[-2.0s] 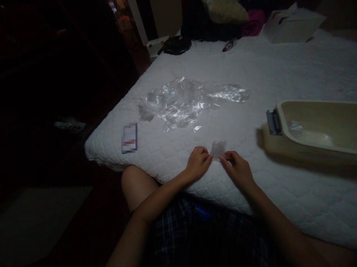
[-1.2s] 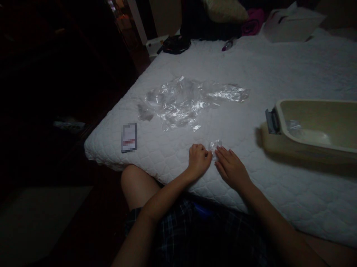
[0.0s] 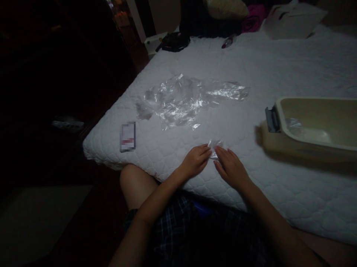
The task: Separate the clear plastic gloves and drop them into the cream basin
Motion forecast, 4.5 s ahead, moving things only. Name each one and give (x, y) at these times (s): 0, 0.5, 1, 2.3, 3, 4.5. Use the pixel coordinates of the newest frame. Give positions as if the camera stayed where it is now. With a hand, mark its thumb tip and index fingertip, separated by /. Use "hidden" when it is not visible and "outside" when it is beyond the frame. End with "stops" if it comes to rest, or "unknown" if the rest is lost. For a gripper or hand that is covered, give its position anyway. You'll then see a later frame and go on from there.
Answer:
folded clear plastic glove: (215, 149) (217, 153) (217, 158) (294, 133) (295, 126) (281, 133)
left hand: (207, 159)/(213, 154) (212, 164)/(217, 158) (215, 158)/(212, 154) (212, 152)/(210, 154) (209, 150)/(208, 154) (209, 147)/(207, 152)
right hand: (216, 162)/(214, 149) (219, 163)/(216, 158) (220, 149)/(219, 147) (303, 131)/(302, 129) (301, 121)/(309, 118) (279, 126)/(275, 127)

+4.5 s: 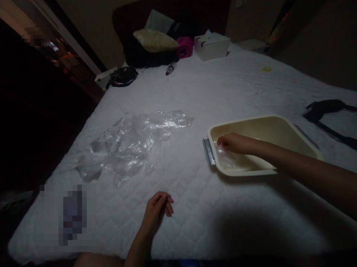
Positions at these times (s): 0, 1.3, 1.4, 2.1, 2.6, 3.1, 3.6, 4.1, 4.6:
clear plastic glove: hidden (139, 169) (139, 169) (128, 173) (159, 196) (156, 203) (160, 210) (167, 227) (157, 243)
left hand: (167, 194)/(170, 198) (146, 192)/(146, 184) (147, 191)/(146, 183) (147, 192)/(145, 185) (147, 198)/(151, 193) (145, 195)/(151, 195) (137, 200)/(145, 197) (133, 194)/(147, 199) (158, 216)/(159, 213)
right hand: (223, 148)/(220, 150) (177, 175)/(176, 165) (174, 174)/(174, 165) (137, 173)/(138, 171) (156, 187)/(168, 188) (159, 194)/(164, 193) (171, 182)/(174, 181) (175, 184)/(177, 191) (160, 199)/(164, 199)

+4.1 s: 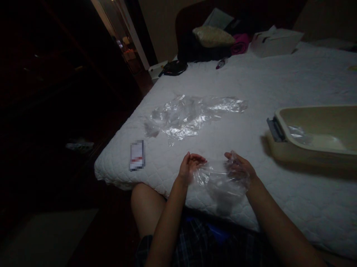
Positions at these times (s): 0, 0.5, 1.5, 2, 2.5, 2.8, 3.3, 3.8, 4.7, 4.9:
clear plastic glove: (220, 182) (211, 190) (213, 169) (216, 174) (213, 165) (215, 169) (217, 170) (219, 170) (220, 166) (223, 166)
left hand: (190, 151)/(200, 158) (213, 170)/(210, 172) (197, 155)/(197, 158) (196, 152)/(196, 156) (193, 151)/(194, 155) (196, 155)/(192, 150) (200, 162)/(199, 165) (207, 166)/(209, 163) (211, 169)/(210, 157) (211, 170)/(209, 156)
right hand: (230, 152)/(229, 160) (215, 159)/(216, 162) (225, 153)/(225, 152) (222, 156)/(221, 154) (228, 161)/(226, 156) (231, 156)/(231, 149) (230, 157)/(236, 158) (230, 157)/(228, 150) (236, 158)/(238, 149) (248, 158)/(252, 148)

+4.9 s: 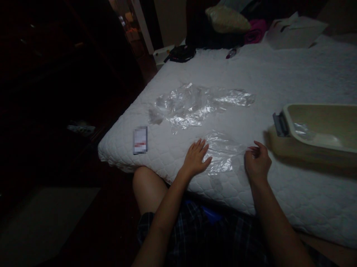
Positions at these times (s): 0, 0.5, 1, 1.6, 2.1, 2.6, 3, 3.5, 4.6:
left hand: (211, 159)/(211, 146) (210, 157)/(208, 144) (210, 157)/(208, 145) (211, 157)/(209, 145) (211, 157)/(209, 145) (212, 159)/(210, 145) (210, 163)/(208, 147) (209, 163)/(210, 151) (203, 164)/(208, 163)
right hand: (248, 151)/(253, 141) (251, 159)/(249, 151) (230, 168)/(228, 164) (232, 192)/(225, 180) (250, 186)/(247, 171) (221, 149)/(218, 137) (224, 147)/(223, 133) (231, 143)/(227, 139) (207, 181)/(203, 175)

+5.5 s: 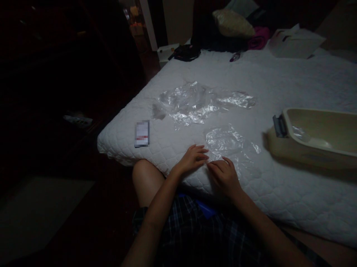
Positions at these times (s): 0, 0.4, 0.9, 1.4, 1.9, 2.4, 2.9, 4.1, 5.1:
left hand: (207, 162)/(209, 159) (208, 160)/(209, 156) (209, 155)/(208, 156) (210, 154)/(207, 155) (210, 154)/(208, 153) (212, 166)/(216, 164) (212, 166)/(215, 164) (212, 165)/(213, 165) (214, 166)/(219, 161)
right hand: (211, 169)/(207, 165) (219, 156)/(217, 155) (219, 155)/(219, 154) (220, 155)/(219, 155) (222, 154)/(220, 152) (231, 175)/(226, 169) (226, 172)/(220, 168) (218, 154)/(218, 153) (244, 160)/(242, 155)

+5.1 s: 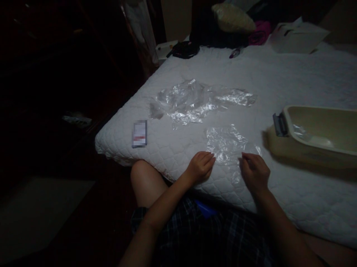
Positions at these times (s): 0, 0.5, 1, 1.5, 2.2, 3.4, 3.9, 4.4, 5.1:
left hand: (212, 166)/(217, 161) (218, 172)/(221, 168) (218, 171)/(224, 166) (220, 170)/(222, 168) (221, 171)/(223, 168) (220, 170)/(222, 168) (221, 171)/(224, 168) (221, 170)/(222, 168) (218, 168)/(217, 169)
right hand: (242, 160)/(241, 155) (250, 166)/(249, 159) (240, 180)/(231, 174) (234, 175)/(230, 170) (239, 178)/(230, 171) (231, 163)/(231, 156) (230, 161)/(226, 159) (227, 153)/(222, 151) (241, 158)/(237, 153)

